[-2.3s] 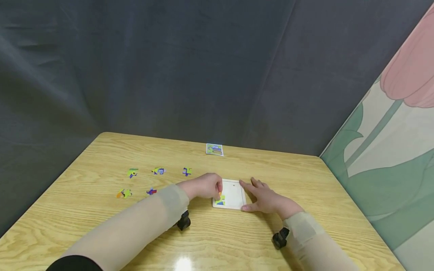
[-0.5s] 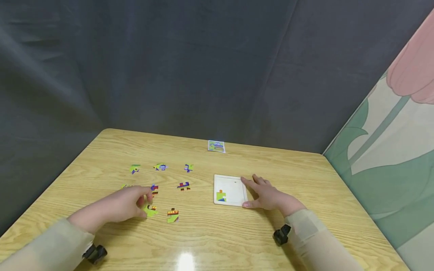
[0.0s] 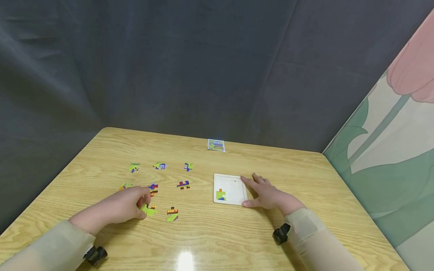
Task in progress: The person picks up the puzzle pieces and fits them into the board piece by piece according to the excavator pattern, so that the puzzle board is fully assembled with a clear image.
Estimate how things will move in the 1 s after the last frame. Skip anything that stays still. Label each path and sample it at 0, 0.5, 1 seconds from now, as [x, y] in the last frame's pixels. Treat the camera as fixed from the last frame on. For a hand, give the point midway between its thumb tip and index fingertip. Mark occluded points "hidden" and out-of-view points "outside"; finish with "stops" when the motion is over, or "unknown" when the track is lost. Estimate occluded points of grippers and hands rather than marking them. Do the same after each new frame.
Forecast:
green puzzle piece with track end: [149, 210] [151, 210] [180, 194]
left hand: [152, 212] [154, 206] [183, 192]

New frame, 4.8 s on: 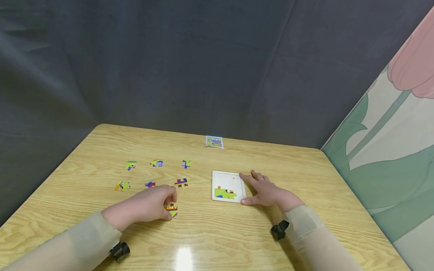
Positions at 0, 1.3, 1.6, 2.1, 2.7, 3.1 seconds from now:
green puzzle piece with orange track: [172, 211] [227, 192] [237, 193] [238, 193] [237, 195] hidden
left hand: [178, 212] [232, 187] [243, 186] [245, 187] [243, 191] unknown

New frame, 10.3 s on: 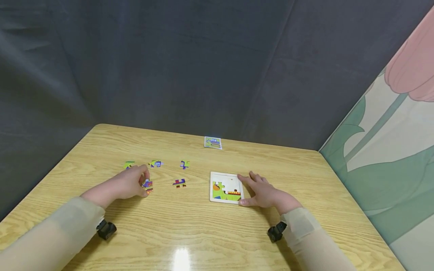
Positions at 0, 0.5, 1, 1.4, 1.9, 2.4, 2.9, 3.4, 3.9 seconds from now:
blue, red and green puzzle piece: [147, 187] [151, 186] [178, 184] [214, 185] [226, 184] [227, 185] [227, 186] [227, 187] hidden
left hand: [153, 188] [156, 180] [183, 175] [217, 177] [232, 176] [232, 181] [232, 184] [231, 187] unknown

